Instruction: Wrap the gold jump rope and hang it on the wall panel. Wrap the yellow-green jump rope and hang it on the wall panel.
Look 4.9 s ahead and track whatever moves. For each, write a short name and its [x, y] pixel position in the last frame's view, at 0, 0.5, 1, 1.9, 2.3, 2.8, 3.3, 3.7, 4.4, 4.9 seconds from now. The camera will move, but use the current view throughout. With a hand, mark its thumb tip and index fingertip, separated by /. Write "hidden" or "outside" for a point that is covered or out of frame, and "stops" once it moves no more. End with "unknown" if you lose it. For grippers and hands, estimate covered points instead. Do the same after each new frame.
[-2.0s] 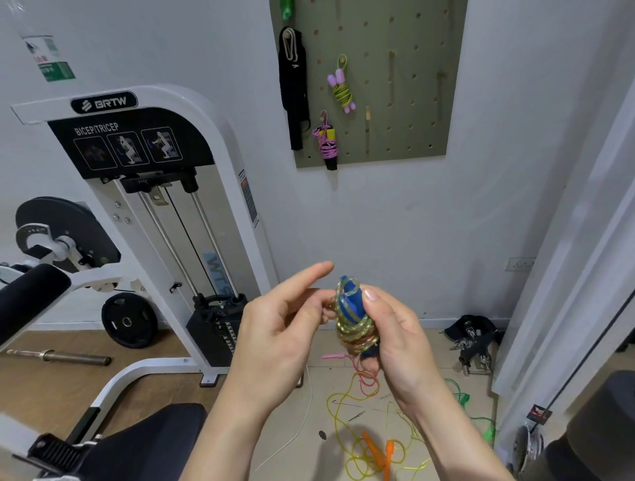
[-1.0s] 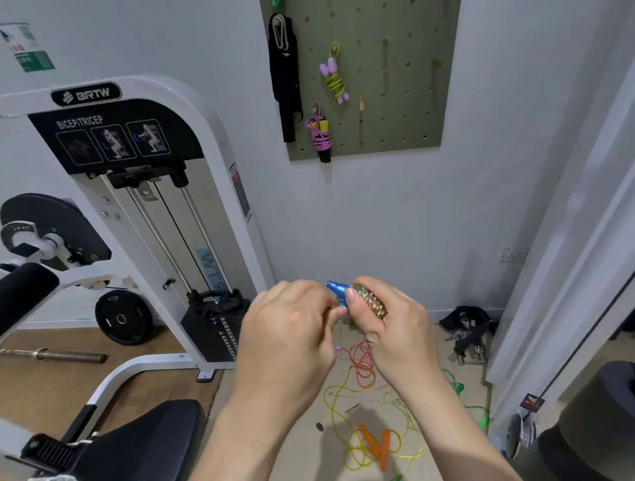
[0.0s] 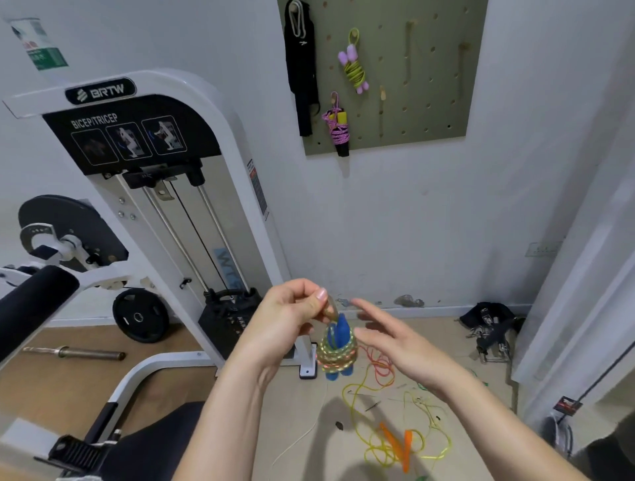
gold jump rope with blue handles: [336, 351] [277, 300] [299, 261] [382, 150] [382, 128] [381, 123] [384, 115] stops
left hand: [325, 294]/[330, 308] [240, 258]/[234, 274] [269, 208]/[268, 220] [380, 103]/[378, 111] [374, 90]/[381, 95] [378, 96]/[382, 90] [374, 99]/[379, 88] [371, 118]/[378, 99] [376, 183]/[389, 179] [392, 331]/[405, 331]
right hand: [348, 326]/[342, 303] [236, 307]/[254, 292] [274, 238]/[277, 244] [375, 117]/[369, 129] [380, 98]/[373, 105] [385, 104]/[380, 105] [384, 96]/[384, 96] [385, 102]/[388, 100] [406, 165]/[399, 165] [450, 346]/[453, 338]

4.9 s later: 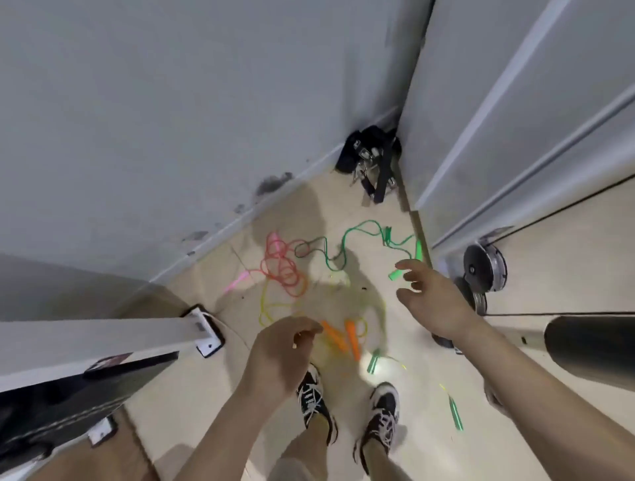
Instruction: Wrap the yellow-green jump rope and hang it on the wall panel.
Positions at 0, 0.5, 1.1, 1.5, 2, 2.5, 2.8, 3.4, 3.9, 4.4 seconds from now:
yellow-green jump rope with green handles: [382, 357] [382, 357] [382, 329] [385, 241] hidden hidden hidden hidden hidden hidden
left hand: [301, 337]/[326, 334] [357, 366]/[362, 364] [380, 345]/[381, 341] [374, 198]/[389, 202] [395, 151]/[417, 157] unknown
right hand: [398, 294]/[392, 269] [396, 381]/[398, 366] [396, 351]/[395, 354] [410, 300]/[416, 327] [421, 93]/[407, 97] outside unknown

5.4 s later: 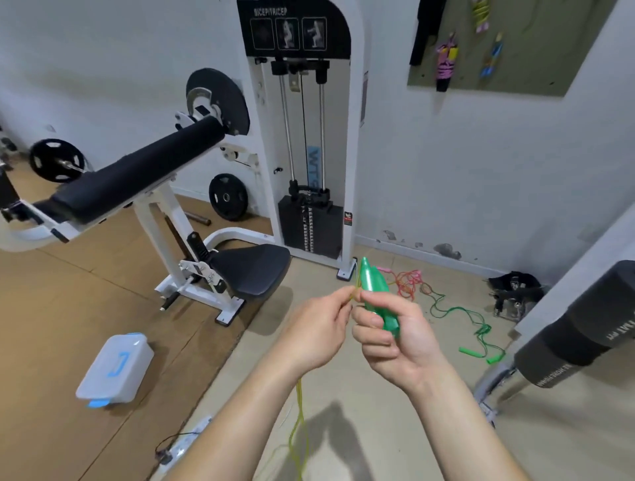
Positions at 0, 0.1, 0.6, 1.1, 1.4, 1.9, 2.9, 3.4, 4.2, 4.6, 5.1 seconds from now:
yellow-green jump rope with green handles: [377, 296] [366, 284] [300, 278] [239, 300] [247, 277] [255, 251] [317, 205] [285, 195] [316, 168] [267, 199] [280, 172]
left hand: [350, 303]/[363, 300] [335, 293]/[349, 285] [291, 272]/[302, 256] [240, 293]/[247, 276] [254, 274]/[259, 266] [274, 248]/[275, 231] [293, 212]/[286, 214] [291, 178]/[293, 172] [304, 177]/[302, 176] [279, 174]/[283, 172] [296, 156]/[283, 179]
right hand: [349, 302]/[360, 301] [351, 301]/[360, 292] [281, 289]/[291, 283] [234, 310]/[262, 314] [238, 286]/[256, 297] [247, 259]/[262, 270] [330, 224]/[336, 212] [302, 213]/[301, 204] [328, 184]/[335, 163] [264, 229]/[266, 188] [290, 139]/[274, 143]

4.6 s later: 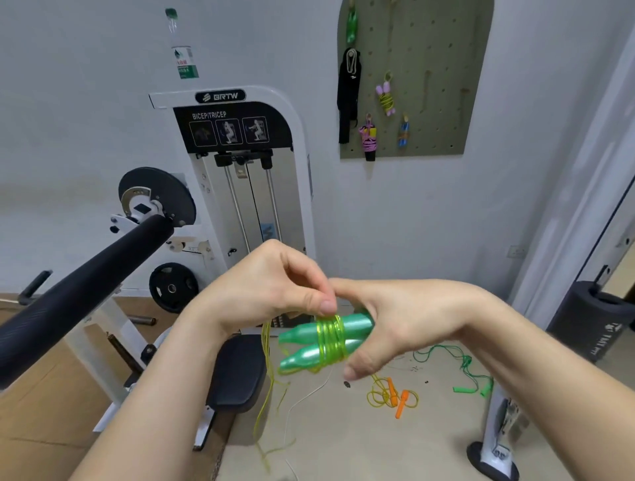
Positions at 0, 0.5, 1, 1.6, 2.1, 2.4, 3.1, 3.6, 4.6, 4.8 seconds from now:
yellow-green jump rope with green handles: [327, 340] [320, 298] [353, 270] [353, 316] [342, 330] [341, 342] [319, 289] [327, 282] [332, 344] [322, 335]
left hand: [348, 317]/[336, 305] [330, 276]/[325, 305] [348, 307]/[351, 299] [352, 317]/[343, 311] [343, 316]/[332, 315] [350, 315]/[333, 307] [320, 291]/[322, 304] [338, 321]/[330, 331] [342, 305]/[325, 315] [332, 292]/[320, 317]
right hand: [336, 378]/[307, 319] [329, 265]/[306, 269] [374, 251]/[368, 265] [337, 271]/[371, 300] [345, 275]/[370, 296] [342, 283]/[368, 303] [335, 269]/[340, 292] [333, 272]/[353, 285] [332, 284]/[351, 328] [325, 273]/[350, 315]

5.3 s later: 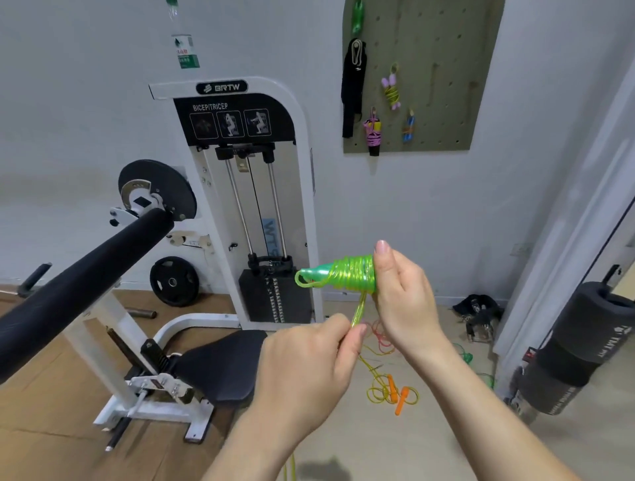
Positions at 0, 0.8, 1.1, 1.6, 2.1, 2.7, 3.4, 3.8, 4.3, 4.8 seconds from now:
yellow-green jump rope with green handles: [347, 274] [338, 343] [353, 277] [349, 301] [371, 357] [350, 360] [374, 347] [370, 362] [373, 332] [374, 339]
left hand: [361, 326]/[330, 350] [352, 304]/[330, 322] [348, 292]/[338, 337] [341, 330]/[321, 342] [368, 335]/[353, 329] [360, 325]/[343, 329] [391, 378]/[377, 379] [388, 373]/[354, 372] [368, 328]/[375, 325] [358, 391]/[367, 387]
right hand: [379, 237]/[378, 284] [338, 284]/[356, 328] [369, 245]/[341, 283] [363, 273]/[382, 301] [359, 290]/[384, 332] [346, 298]/[341, 327] [378, 292]/[390, 318] [386, 302]/[393, 324] [388, 294]/[389, 313] [413, 308]/[400, 326]

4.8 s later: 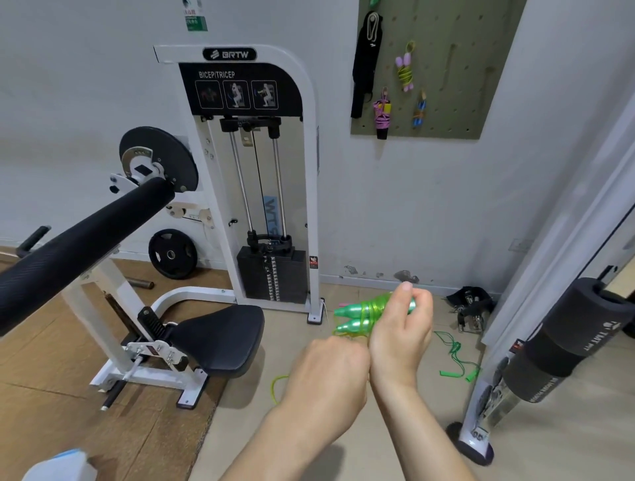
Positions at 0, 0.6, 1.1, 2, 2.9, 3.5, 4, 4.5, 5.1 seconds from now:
yellow-green jump rope with green handles: [369, 313] [354, 322] [345, 325] [362, 330] [356, 326] [350, 322] [353, 330] [349, 327] [363, 320]
left hand: [350, 362]/[358, 358] [346, 301]/[354, 304] [331, 310]/[343, 301] [364, 352]/[366, 349] [341, 338]/[339, 341] [343, 330]/[341, 340] [340, 336]/[345, 337] [343, 339]/[325, 327] [332, 303]/[318, 338]
right hand: [410, 285]/[396, 303] [369, 285]/[364, 300] [345, 301]/[335, 312] [352, 304]/[334, 307] [350, 299]/[339, 311] [344, 295]/[340, 309] [348, 305]/[347, 313] [352, 301]/[349, 309] [342, 308]/[356, 298]

